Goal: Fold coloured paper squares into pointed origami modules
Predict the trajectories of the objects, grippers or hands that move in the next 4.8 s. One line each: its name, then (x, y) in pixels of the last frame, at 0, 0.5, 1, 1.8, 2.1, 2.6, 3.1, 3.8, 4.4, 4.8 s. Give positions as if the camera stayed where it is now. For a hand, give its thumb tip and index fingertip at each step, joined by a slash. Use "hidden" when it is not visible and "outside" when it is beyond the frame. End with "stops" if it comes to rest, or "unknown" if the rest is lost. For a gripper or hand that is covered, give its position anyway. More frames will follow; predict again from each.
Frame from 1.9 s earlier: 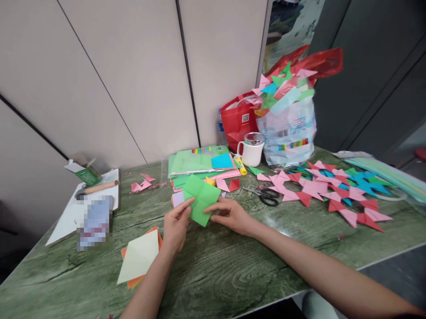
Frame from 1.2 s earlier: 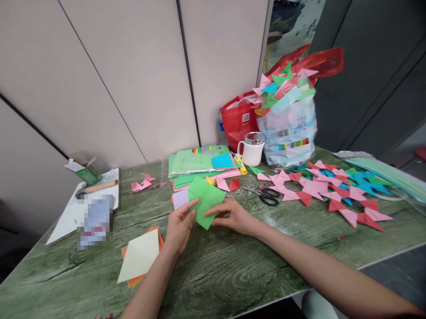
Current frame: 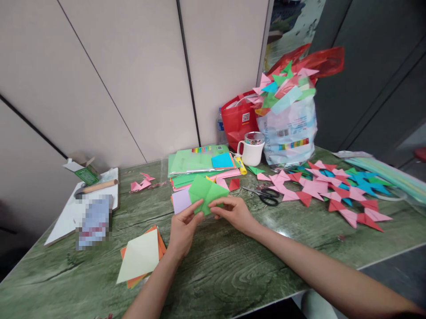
green origami paper square: (207, 194) (207, 194) (206, 194) (207, 194) (207, 194) (207, 194) (207, 195) (203, 194) (211, 208) (211, 203)
right hand: (210, 210)/(210, 209) (210, 209)/(210, 208) (212, 207)/(209, 207) (209, 213)/(208, 206) (209, 213)/(208, 207) (209, 213)/(208, 208) (209, 214)/(210, 210) (216, 205)/(213, 201) (217, 205)/(213, 204) (217, 200)/(213, 198)

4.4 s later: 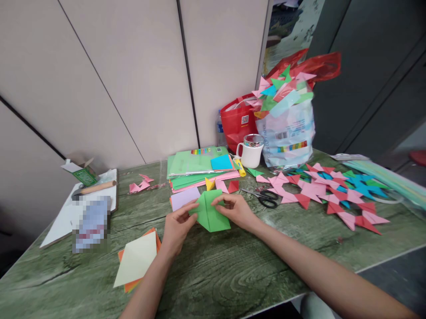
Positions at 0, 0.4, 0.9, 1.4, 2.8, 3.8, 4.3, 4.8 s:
green origami paper square: (210, 210) (210, 205) (203, 208) (204, 207) (205, 200) stops
left hand: (200, 215)/(199, 205) (203, 215)/(202, 202) (196, 211)/(193, 198) (200, 214)/(196, 198) (201, 213)/(199, 200) (205, 217)/(200, 201) (204, 215)/(200, 201) (207, 219)/(201, 200)
right hand: (216, 207)/(212, 206) (216, 202)/(212, 200) (215, 215)/(204, 213) (209, 227)/(206, 221) (210, 213)/(213, 211) (210, 213)/(210, 211) (209, 215)/(206, 212) (210, 213)/(206, 211)

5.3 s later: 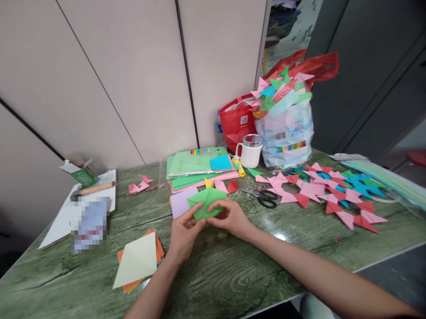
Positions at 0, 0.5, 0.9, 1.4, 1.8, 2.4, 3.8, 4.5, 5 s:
green origami paper square: (206, 201) (202, 201) (206, 208) (205, 205) (199, 207) (202, 210) (203, 204) stops
left hand: (209, 220)/(203, 202) (203, 218)/(198, 200) (201, 222)/(203, 206) (194, 210)/(191, 197) (194, 211)/(194, 199) (201, 216)/(198, 199) (206, 218)/(204, 203) (208, 221)/(203, 201) (209, 222)/(203, 201)
right hand: (208, 221)/(208, 213) (213, 212)/(207, 207) (219, 196)/(215, 197) (212, 211)/(206, 205) (213, 214)/(203, 208) (209, 226)/(207, 221) (209, 214)/(208, 213) (209, 217)/(209, 211) (210, 216)/(210, 210)

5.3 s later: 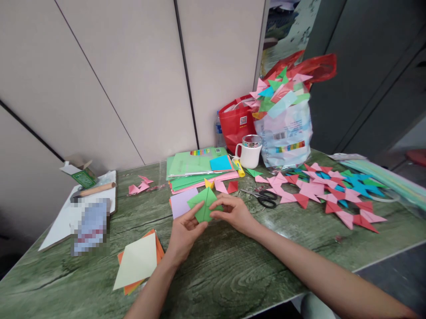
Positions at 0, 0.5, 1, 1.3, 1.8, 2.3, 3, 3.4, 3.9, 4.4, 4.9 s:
green origami paper square: (205, 204) (205, 204) (204, 203) (204, 203) (201, 203) (201, 203) (214, 217) (211, 216) (211, 219) (212, 228) (214, 231)
left hand: (210, 224)/(203, 202) (209, 221)/(203, 202) (210, 221)/(205, 205) (209, 221)/(205, 204) (205, 221)/(201, 203) (204, 220)/(200, 202) (208, 224)/(198, 195) (202, 213)/(207, 212) (204, 215)/(208, 219) (211, 222)/(209, 233) (211, 222)/(211, 234)
right hand: (210, 215)/(210, 211) (210, 214)/(210, 210) (210, 219)/(210, 211) (210, 216)/(208, 209) (216, 211)/(211, 207) (216, 205)/(213, 204) (215, 210)/(217, 207) (214, 210)/(211, 206) (212, 211)/(208, 203) (209, 213)/(208, 212) (210, 212)/(212, 219)

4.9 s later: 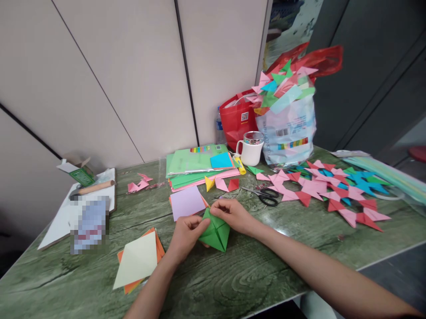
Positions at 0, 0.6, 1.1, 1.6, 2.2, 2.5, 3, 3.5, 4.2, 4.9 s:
green origami paper square: (214, 229) (215, 231) (216, 232) (216, 233) (211, 227) (211, 229) (213, 229) (208, 224) (208, 211) (209, 213)
left hand: (212, 220)/(211, 232) (212, 222)/(207, 235) (215, 225)/(210, 237) (217, 226)/(208, 240) (212, 219)/(208, 230) (206, 216)/(207, 217) (204, 215)/(204, 217) (200, 211)/(201, 213) (207, 216)/(197, 197) (206, 217)/(205, 207)
right hand: (210, 210)/(212, 218) (209, 214)/(212, 220) (208, 216)/(212, 220) (208, 219)/(213, 221) (208, 215)/(211, 216) (207, 219)/(209, 220) (208, 212)/(213, 217) (212, 207)/(218, 212) (213, 207)/(219, 200) (211, 216)/(209, 205)

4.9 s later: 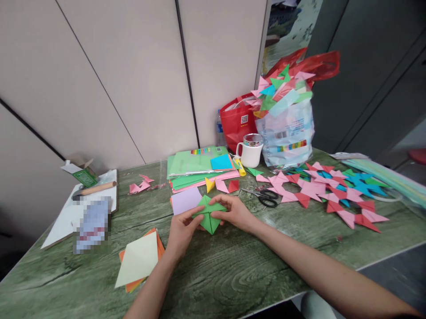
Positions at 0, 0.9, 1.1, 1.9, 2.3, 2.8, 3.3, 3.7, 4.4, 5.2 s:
green origami paper square: (210, 214) (206, 208) (205, 202) (203, 200) (203, 200) (202, 200) (205, 203) stops
left hand: (206, 217)/(206, 208) (205, 216)/(201, 198) (204, 219)/(205, 209) (204, 219)/(204, 210) (204, 217)/(202, 211) (205, 216)/(202, 208) (206, 216)/(195, 199) (208, 216)/(202, 206) (205, 215)/(200, 208) (202, 213)/(198, 203)
right hand: (211, 216)/(210, 206) (217, 206)/(215, 205) (217, 211)/(215, 212) (211, 218)/(210, 212) (209, 214)/(213, 214) (209, 215)/(218, 208) (207, 218)/(210, 202) (209, 216)/(211, 213) (208, 222)/(207, 209) (209, 218)/(206, 208)

